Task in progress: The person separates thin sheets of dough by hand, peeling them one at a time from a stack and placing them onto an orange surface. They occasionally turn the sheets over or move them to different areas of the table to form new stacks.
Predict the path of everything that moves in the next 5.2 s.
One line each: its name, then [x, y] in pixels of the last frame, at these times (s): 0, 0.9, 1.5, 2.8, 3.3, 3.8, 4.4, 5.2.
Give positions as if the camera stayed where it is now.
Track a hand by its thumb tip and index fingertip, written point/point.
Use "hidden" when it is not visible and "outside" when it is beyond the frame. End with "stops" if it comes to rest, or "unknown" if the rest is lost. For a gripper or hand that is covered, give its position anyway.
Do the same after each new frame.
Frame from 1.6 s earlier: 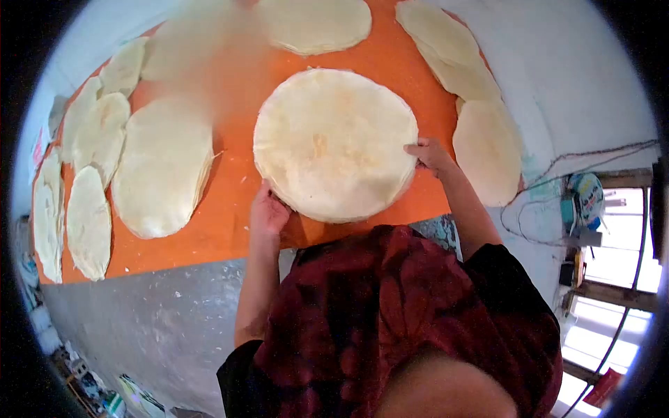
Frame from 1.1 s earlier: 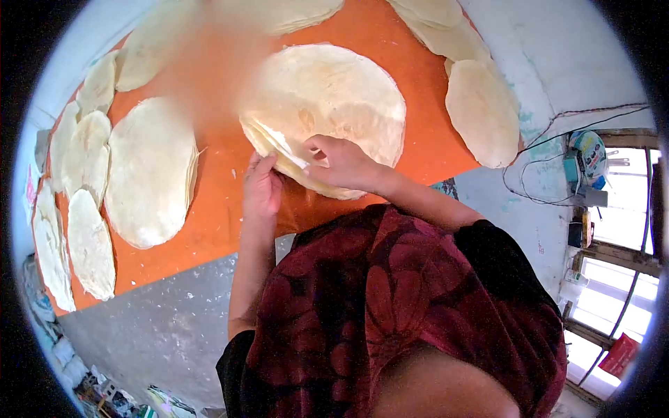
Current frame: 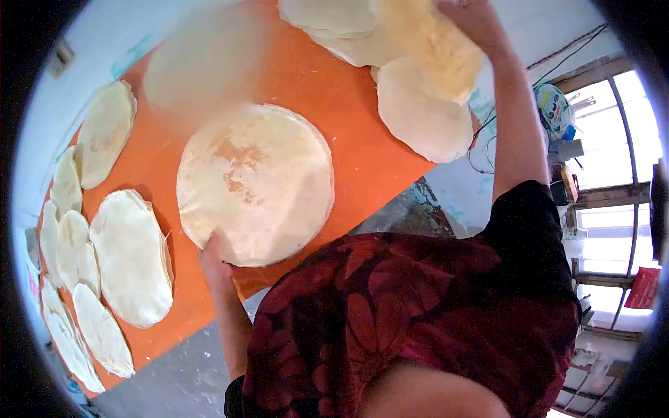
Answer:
stack of round dough sheets: [255, 186] [263, 176] [262, 179] [254, 190] [249, 175] [277, 70] [269, 26] [269, 26]
thin dough sheet: [431, 44] [377, 121] stops
dough sheet with brown patch: [255, 183] [259, 170] [259, 164] outside [329, 53] stops
stack of round dough sheets: [204, 65] [204, 65] [204, 65] [204, 65] [204, 65] [204, 65] [204, 65] [166, 71]
left hand: [214, 234]/[212, 227] [222, 229]/[221, 217] [223, 234]/[220, 219] [221, 244]/[225, 237] [212, 225]/[229, 209] [213, 238]/[188, 227] stops
right hand: [441, 2]/outside [240, 244]/[233, 215] [246, 217]/[249, 215] outside [258, 250]/[236, 209] [295, 19]/[289, 9] [197, 69]/[201, 52] [181, 87]/[181, 86]

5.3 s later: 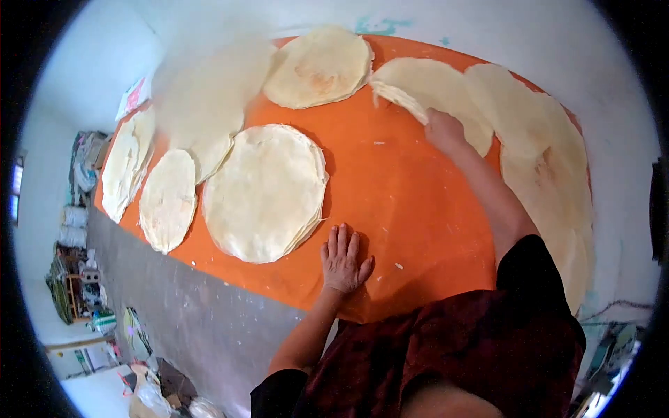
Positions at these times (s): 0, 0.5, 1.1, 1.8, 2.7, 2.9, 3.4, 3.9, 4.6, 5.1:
stack of round dough sheets: [431, 100] [397, 266] [411, 281] [354, 272] [355, 275] [355, 277] [359, 275] [358, 280] [356, 267] [372, 256]
thin dough sheet: hidden hidden hidden [371, 242] [374, 242] [374, 243] [380, 235] [377, 240] [402, 224] [578, 235]
left hand: [370, 258]/[354, 234] [305, 230]/[344, 223] [361, 284]/[358, 261] [301, 273]/[319, 261] [312, 277]/[320, 266] [313, 279]/[320, 265] [317, 282]/[324, 264] [316, 280]/[324, 264] stops
right hand: [432, 123]/[431, 121] [455, 304]/[451, 297] [497, 254]/[494, 248] [323, 305]/[333, 265] [334, 302]/[341, 275] [341, 309]/[342, 279] [359, 295]/[361, 289] [343, 300]/[349, 280] [404, 237]/[406, 230] [598, 255]/[602, 246]

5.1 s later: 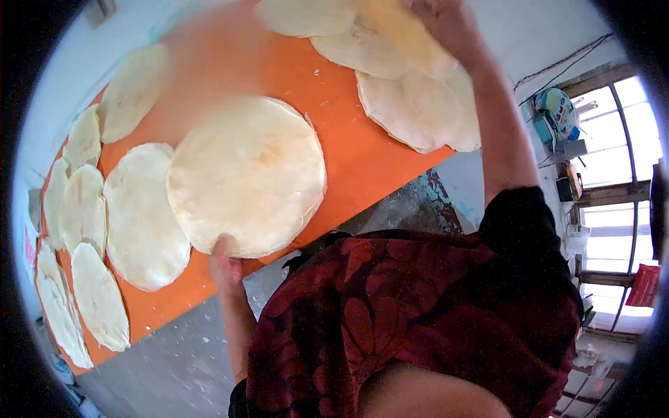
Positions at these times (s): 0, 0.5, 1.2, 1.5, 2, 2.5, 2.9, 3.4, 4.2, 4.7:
stack of round dough sheets: [247, 177] [234, 183] [235, 185] [235, 183] [237, 185] [232, 188] [232, 193] [225, 203] [234, 185] [211, 181]
thin dough sheet: [408, 33] [362, 124] stops
thin dough sheet: [247, 175] [236, 179] [241, 177] [241, 174] [242, 174] [239, 178] [237, 172] [240, 152] [304, 1] [299, 47]
left hand: [221, 237]/[219, 227] [209, 228]/[206, 216] [220, 237]/[214, 215] [219, 235]/[213, 213] [222, 229]/[217, 214] [222, 232]/[220, 217] [216, 237]/[214, 227] [189, 233]/[190, 227] [194, 245]/[198, 241] [165, 220]/[188, 200]
right hand: [413, 7]/[415, 4] [265, 218]/[259, 185] [235, 234]/[229, 214] [233, 224]/[232, 212] [235, 223]/[238, 216] [231, 230]/[233, 226] [238, 205]/[239, 205] [241, 138]/[237, 140] [296, 14]/[293, 10] [201, 240]/[189, 193]

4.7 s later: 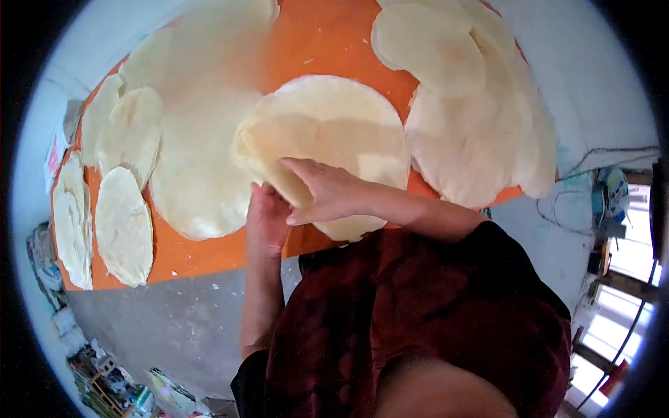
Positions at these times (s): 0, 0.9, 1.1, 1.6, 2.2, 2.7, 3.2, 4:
stack of round dough sheets: [322, 157] [320, 161] [287, 156] [293, 150] [286, 144] [345, 110] [437, 100] [416, 163]
thin dough sheet: [324, 153] [336, 143] [364, 111] outside [370, 1] stops
stack of round dough sheets: [201, 170] [201, 170] [201, 170] [201, 170] [201, 170] [201, 170] [219, 160] [223, 168]
thin dough sheet: hidden hidden hidden hidden hidden hidden [194, 176] [151, 223]
left hand: [253, 182]/[284, 167] [263, 176]/[270, 166] [225, 163]/[231, 157] [221, 176]/[228, 170] [193, 155]/[228, 144] [210, 189]/[231, 180] [176, 225]/[178, 219] [199, 248]/[200, 240]
right hand: [294, 217]/[290, 160] [282, 178]/[292, 157] [374, 79]/[374, 79] outside [244, 160]/[255, 129] [381, 106]/[388, 102] [418, 167]/[420, 150] [220, 243]/[221, 224]

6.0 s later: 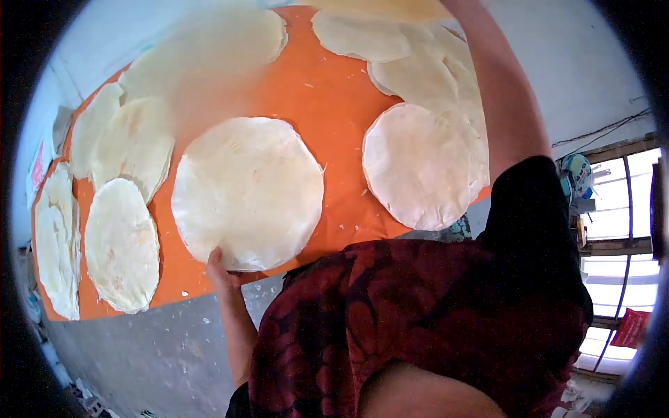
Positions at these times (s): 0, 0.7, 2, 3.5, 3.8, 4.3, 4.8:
stack of round dough sheets: hidden [246, 186] [315, 27] stops
stack of browned dough sheets: [238, 42] [238, 42] [238, 42] [264, 118] [210, 121] [198, 208] [202, 205]

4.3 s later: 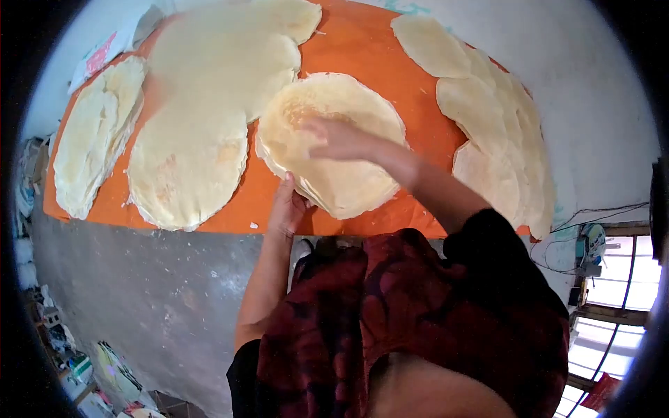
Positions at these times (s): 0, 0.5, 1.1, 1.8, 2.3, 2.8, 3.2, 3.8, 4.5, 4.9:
stack of browned dough sheets: [331, 144] [338, 144] [332, 160] [325, 158] [335, 155] [359, 107] [458, 37] [425, 86] stops
dough sheet with brown patch: [331, 141] [340, 136] [357, 127] [508, 115] [454, 170] stops
stack of ragged dough sheets: [188, 169] [188, 169] [188, 169] [188, 169] [188, 169] [188, 169] [188, 169] [188, 169] [183, 153] [185, 159]
left hand: [290, 173]/[304, 167] [307, 167]/[309, 156] [305, 179]/[305, 172] [282, 193]/[283, 188] [290, 183]/[304, 180] [283, 200]/[302, 196] [243, 205]/[260, 200] [163, 230]/[173, 230] [145, 221]/[160, 216] [130, 199]/[141, 188]
right hand: [308, 152]/[302, 125] [328, 179]/[326, 163] [350, 158]/[348, 147] [521, 122]/[525, 115] [373, 214]/[379, 189] [413, 101]/[413, 91] [516, 30]/[519, 30] [340, 120]/[344, 109] [190, 199]/[186, 192] [184, 211]/[175, 182]

